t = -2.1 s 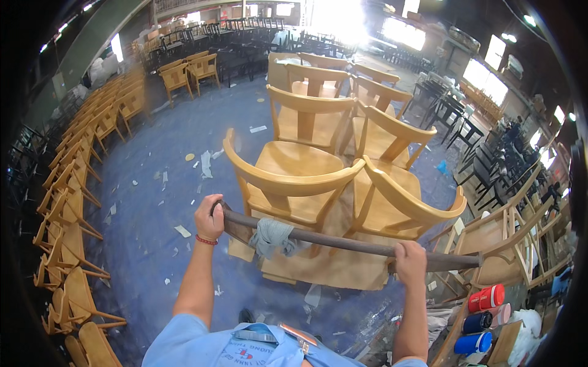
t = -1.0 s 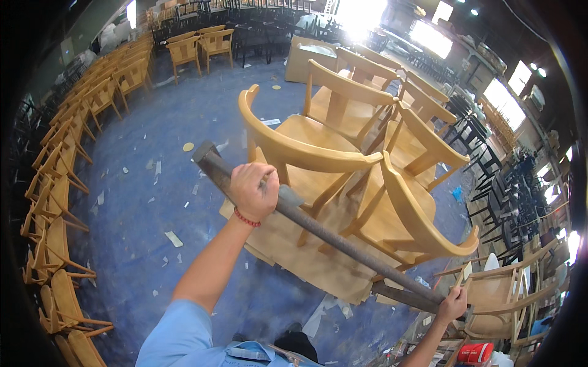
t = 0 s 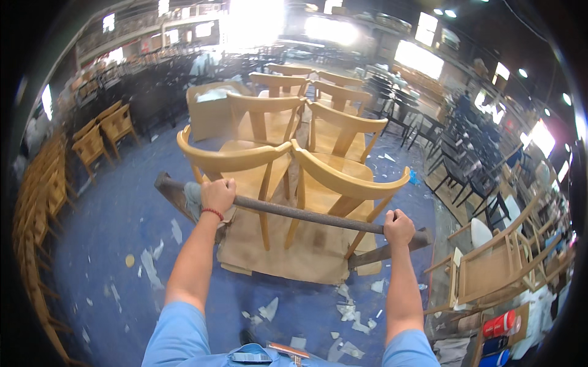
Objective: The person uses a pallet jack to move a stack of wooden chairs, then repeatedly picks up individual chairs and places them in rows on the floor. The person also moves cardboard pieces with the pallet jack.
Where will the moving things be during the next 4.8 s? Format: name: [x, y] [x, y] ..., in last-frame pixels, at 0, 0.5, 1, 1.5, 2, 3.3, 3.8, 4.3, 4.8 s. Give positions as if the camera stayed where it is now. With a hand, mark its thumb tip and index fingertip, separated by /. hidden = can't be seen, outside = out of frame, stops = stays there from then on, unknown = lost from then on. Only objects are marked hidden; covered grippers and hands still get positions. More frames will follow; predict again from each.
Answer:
cardboard-covered platform cart with metal handle: [289, 239] [312, 183] [312, 145] [291, 121] [289, 106] [305, 83] [308, 76] [320, 72] [323, 71]
left hand: [233, 180]/[229, 189] [250, 137]/[245, 144] [266, 111]/[261, 117] [270, 92]/[267, 97] [276, 82]/[273, 86] [295, 67]/[293, 69] [296, 64]/[294, 66] [297, 60]/[295, 62] [298, 59]/[295, 61]
right hand: [391, 210]/[393, 219] [378, 164]/[379, 169] [366, 133]/[368, 140] [352, 111]/[355, 117] [346, 97]/[348, 102] [343, 77]/[345, 80] [341, 72]/[342, 75] [337, 69]/[338, 72] [336, 67]/[336, 68]

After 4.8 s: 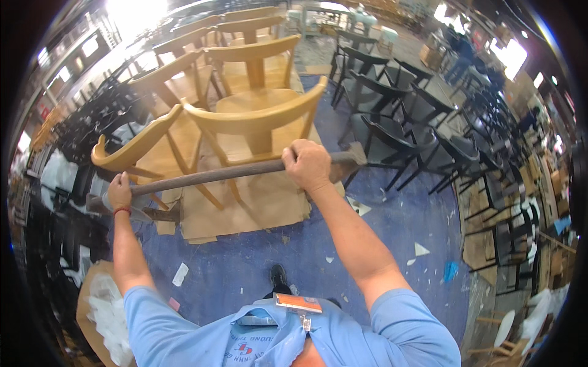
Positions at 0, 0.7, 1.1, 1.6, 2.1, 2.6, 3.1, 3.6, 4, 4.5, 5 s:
cardboard-covered platform cart with metal handle: [241, 193] [265, 159] [271, 143] [278, 114] [256, 127] stops
light wooden chair: [250, 15] [250, 15] [250, 15] [250, 15] [250, 15] [250, 15] [250, 15] [248, 39] [241, 48] [251, 37] [256, 21]
left hand: [124, 171]/[125, 178] [171, 146]/[153, 163] [157, 152]/[151, 160] [162, 158]/[159, 165] [232, 21]/[227, 17] [283, 19]/[281, 16] [262, 2]/[258, 3] [243, 15]/[235, 20] [239, 12]/[239, 16] [240, 6]/[239, 10] outside
right hand: [291, 151]/[295, 154] [397, 216]/[396, 219] [364, 150]/[361, 152] [335, 120]/[334, 123] [328, 104]/[328, 107] [332, 76]/[331, 80] [326, 45]/[324, 47] [318, 34]/[317, 36] [286, 15]/[283, 18] [281, 5]/[273, 7] outside/[277, 0]

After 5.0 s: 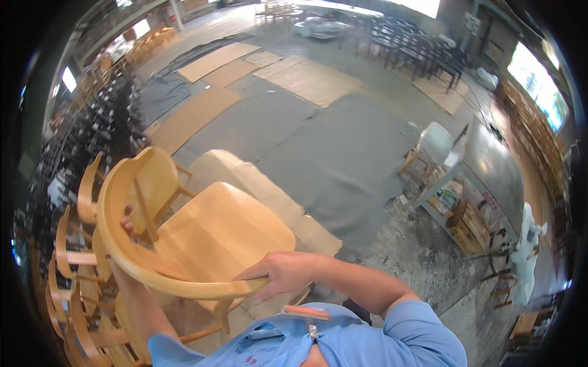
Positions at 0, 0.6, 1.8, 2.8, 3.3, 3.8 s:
light wooden chair: [211, 243] [317, 188] [395, 100] [404, 108] stops
left hand: [109, 209]/[117, 208] [255, 111]/[266, 125] [375, 66]/[385, 75] [362, 124]/[358, 133] [290, 163]/[296, 167] [204, 178]/[213, 186]
right hand: [259, 301]/[239, 282] [372, 206]/[365, 214] [431, 94]/[428, 96] [397, 111]/[396, 112] [334, 116]/[332, 117] [284, 111]/[281, 112]

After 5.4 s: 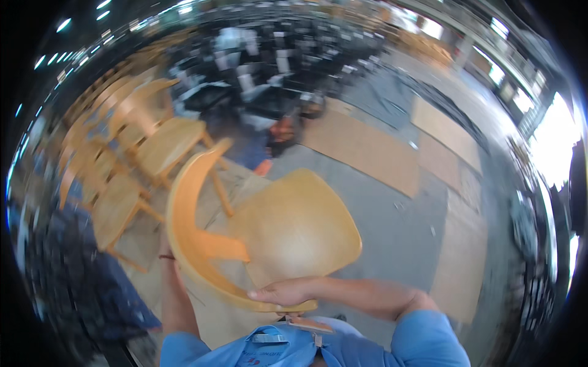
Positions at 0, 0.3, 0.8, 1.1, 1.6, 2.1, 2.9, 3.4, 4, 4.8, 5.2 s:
light wooden chair: [276, 234] [322, 249] [422, 300] [465, 314] [471, 330] stops
left hand: [174, 230]/[173, 234] [256, 161]/[271, 168] [466, 248]/[465, 242] [495, 269]/[495, 266] [490, 295]/[489, 293] [489, 301]/[487, 297] [375, 341]/[367, 344] [336, 306]/[331, 308] [335, 264]/[331, 265] [316, 208]/[314, 210] [293, 224]/[296, 223]
right hand: [250, 301]/[260, 307] [374, 326]/[365, 317] [429, 365]/[426, 361] outside/[450, 365] outside/[456, 366] outside [453, 362]/[456, 360] [421, 304]/[419, 301] [432, 252]/[429, 254] [340, 150]/[337, 153] [280, 134]/[282, 139]

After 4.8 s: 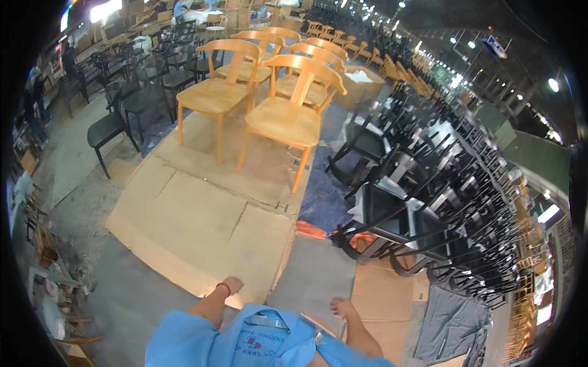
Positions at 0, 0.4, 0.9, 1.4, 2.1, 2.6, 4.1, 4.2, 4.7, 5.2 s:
light wooden chair: [289, 112] [289, 112] [284, 119] [284, 118] [276, 123] [279, 165] outside hidden hidden hidden
left hand: [243, 288]/[242, 287] [215, 264]/[215, 267] [247, 273]/[240, 278] [271, 157]/[263, 161] [328, 131]/[322, 132] [300, 205]/[291, 212] outside unknown
right hand: [329, 302]/[327, 300] [328, 228]/[326, 233] [337, 87]/[336, 92] [330, 103]/[328, 97] [327, 87]/[317, 91] [300, 75]/[292, 81] unknown

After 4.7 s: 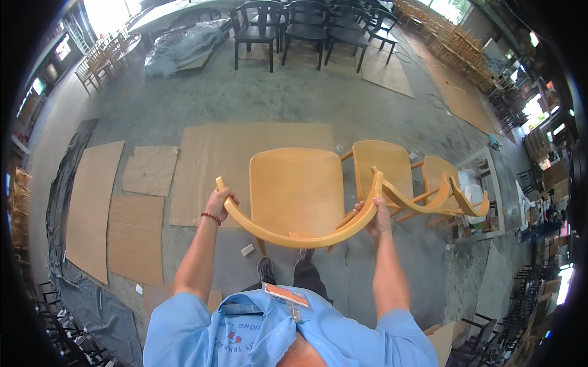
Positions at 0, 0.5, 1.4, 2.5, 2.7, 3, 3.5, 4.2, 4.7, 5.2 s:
light wooden chair: [297, 200] [315, 165] [312, 173] [331, 236] stops
left hand: [233, 191]/[230, 189] [255, 182]/[249, 173] [254, 178]/[247, 172] outside outside outside outside outside outside outside
right hand: [374, 197]/[364, 201] [352, 191]/[350, 190] [358, 202]/[361, 205] outside outside outside outside outside outside outside

